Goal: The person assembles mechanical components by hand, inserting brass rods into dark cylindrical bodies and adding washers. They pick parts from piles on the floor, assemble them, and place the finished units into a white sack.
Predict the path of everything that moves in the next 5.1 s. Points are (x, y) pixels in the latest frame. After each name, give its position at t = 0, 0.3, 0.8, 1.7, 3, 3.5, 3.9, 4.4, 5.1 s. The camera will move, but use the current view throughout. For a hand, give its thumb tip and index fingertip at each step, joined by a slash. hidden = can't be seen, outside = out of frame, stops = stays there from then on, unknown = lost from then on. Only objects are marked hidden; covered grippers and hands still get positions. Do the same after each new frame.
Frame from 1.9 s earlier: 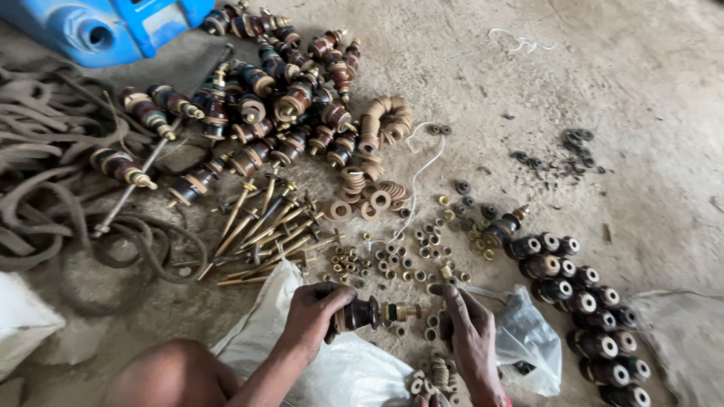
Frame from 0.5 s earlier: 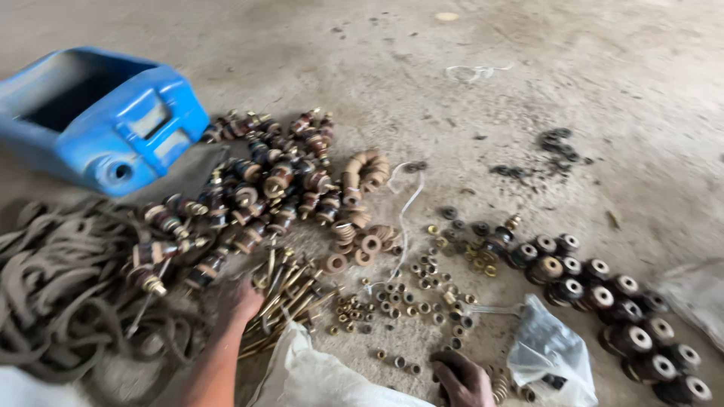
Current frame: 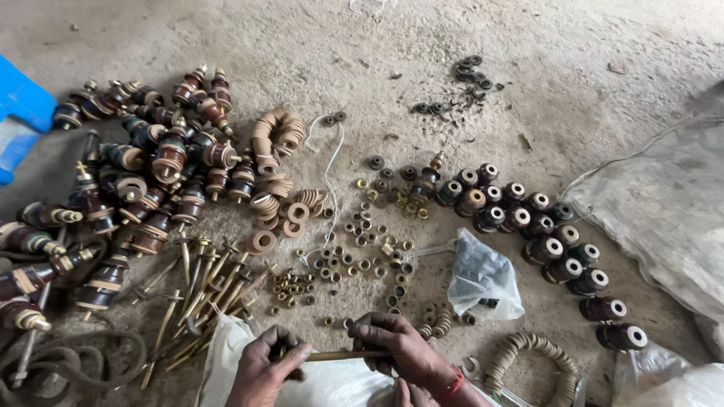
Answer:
brass rod: (334, 355) (327, 338) (289, 292) (322, 320) (319, 329) (279, 309) (204, 305) (228, 294) (328, 302)
short dark ceramic collar: hidden hidden hidden hidden (324, 315) (266, 351) (214, 345) (229, 337) (296, 342)
large tan cork washer: (293, 227) (293, 227) (293, 227) (293, 227) (293, 227) (293, 227) (286, 248) (270, 239) (310, 328)
left hand: (315, 345)/(306, 348) (308, 328)/(302, 358) (270, 311)/(280, 324) (325, 306)/(360, 300) (297, 324)/(302, 330) (255, 322)/(275, 312) (182, 327)/(213, 312) (210, 313)/(228, 308) (272, 317)/(312, 306)
right hand: (360, 332)/(349, 336) (352, 305)/(347, 301) (317, 235)/(310, 227) (468, 300)/(456, 286) (321, 298)/(329, 270) (299, 212)/(295, 206) (282, 258)/(284, 239) (260, 259)/(267, 232) (367, 239)/(372, 190)

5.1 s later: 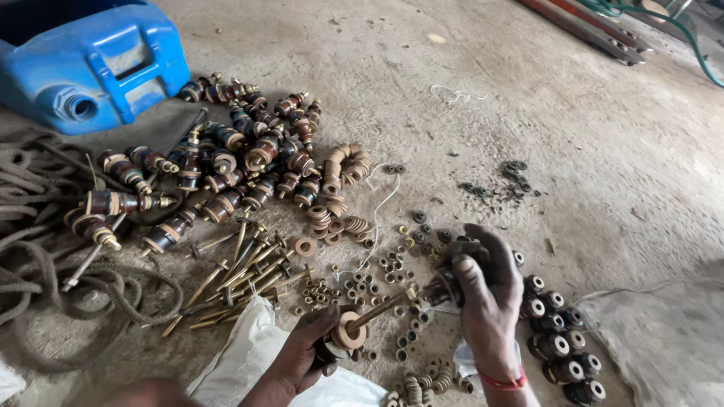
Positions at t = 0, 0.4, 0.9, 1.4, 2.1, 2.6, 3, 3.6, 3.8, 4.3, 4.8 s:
brass rod: (376, 312) (381, 333) (380, 319) (379, 317) (388, 335) (392, 350) (386, 386) (383, 353) (368, 317) (365, 318) (391, 326)
short dark ceramic collar: (337, 338) (338, 349) (340, 351) (333, 334) (337, 352) (333, 361) (332, 383) (335, 359) (322, 348) (318, 357) (341, 362)
large tan cork washer: (351, 330) (349, 343) (345, 347) (345, 349) (343, 353) (339, 360) (342, 379) (342, 358) (327, 352) (323, 357) (344, 364)
dark brown ceramic insulator body: (455, 284) (445, 308) (359, 333) (352, 328) (359, 346) (359, 356) (360, 386) (359, 357) (341, 336) (340, 338) (364, 345)
small cork washer: hidden hidden hidden hidden (409, 332) (419, 348) (408, 394) (376, 359) (356, 326) (353, 328) (378, 335)
brass cap washer: hidden hidden hidden hidden hidden hidden hidden hidden hidden (456, 278) (410, 314)
left hand: (328, 307)/(357, 312) (337, 316)/(360, 328) (336, 314)/(357, 332) (356, 340)/(358, 330) (365, 343)/(364, 341) (361, 354)/(366, 352) (361, 392)/(359, 383) (361, 359)/(360, 358) (343, 329)/(342, 333) (335, 328)/(335, 331) (356, 335)/(360, 337)
right hand: (459, 263)/(465, 228) (416, 305)/(441, 256) (371, 329)/(364, 305) (429, 332)/(427, 329) (421, 336)/(414, 319) (428, 361)/(425, 339) (416, 406)/(413, 385) (411, 353)/(399, 342) (455, 320)/(450, 317) (452, 277)/(461, 275) (417, 311)/(411, 306)

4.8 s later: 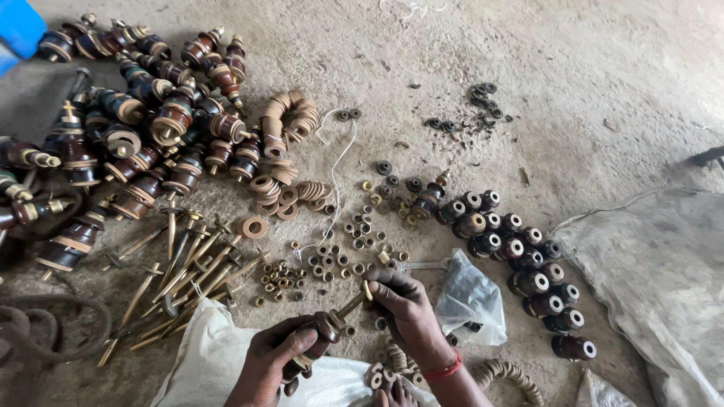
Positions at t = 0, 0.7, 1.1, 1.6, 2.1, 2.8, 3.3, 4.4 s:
brass rod: (350, 305) (342, 314) (365, 327) (367, 337) (368, 340) (359, 379) (321, 291) (285, 257)
short dark ceramic collar: (296, 357) (287, 368) (300, 371) (295, 372) (294, 375) (290, 386) (268, 333) (238, 335)
large tan cork washer: (302, 357) (292, 367) (307, 374) (304, 376) (304, 378) (303, 382) (273, 329) (246, 329)
dark brown ceramic insulator body: (321, 332) (313, 341) (329, 349) (327, 353) (326, 358) (324, 384) (290, 315) (261, 300)
brass cap washer: (368, 291) (329, 325) (348, 334) (350, 343) (349, 346) (346, 381) (309, 302) (275, 279)
black rubber seal ring: hidden hidden hidden (387, 319) (394, 328) (360, 376) (313, 298) hidden
small brass sleeve: hidden hidden hidden hidden hidden hidden (359, 262) (280, 268)
left hand: (309, 327)/(317, 321) (298, 334)/(312, 328) (319, 342)/(328, 339) (325, 356)/(333, 349) (323, 361)/(331, 353) (321, 404)/(321, 372) (288, 322)/(290, 315) (244, 307)/(253, 294)
right hand: (375, 286)/(368, 280) (437, 319)/(429, 317) (471, 319)/(476, 318) (388, 316)/(382, 316) (400, 340)/(404, 329) (363, 395)/(360, 370) (355, 271)/(356, 258) (295, 298)/(300, 293)

